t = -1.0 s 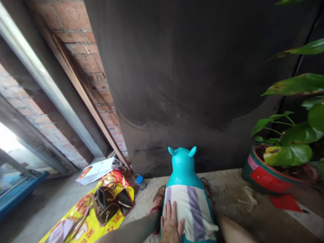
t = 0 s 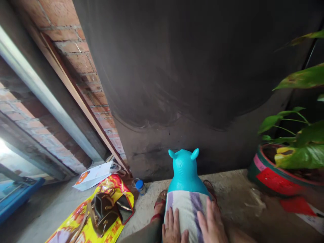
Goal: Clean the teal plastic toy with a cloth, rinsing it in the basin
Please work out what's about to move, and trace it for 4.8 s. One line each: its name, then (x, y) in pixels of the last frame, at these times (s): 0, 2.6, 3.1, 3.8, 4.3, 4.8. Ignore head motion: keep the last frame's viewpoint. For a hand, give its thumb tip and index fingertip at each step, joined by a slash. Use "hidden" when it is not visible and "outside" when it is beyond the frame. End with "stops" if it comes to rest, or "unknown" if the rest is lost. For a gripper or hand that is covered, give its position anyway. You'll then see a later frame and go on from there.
white cloth with purple stripes: (187, 211) (188, 208) outside outside outside hidden

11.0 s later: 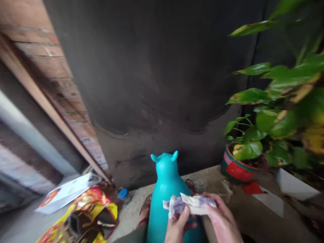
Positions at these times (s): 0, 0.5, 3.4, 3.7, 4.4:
white cloth with purple stripes: (188, 205) hidden hidden outside (175, 224)
right hand: (207, 202)/(203, 196) (191, 214)/(196, 213) unknown

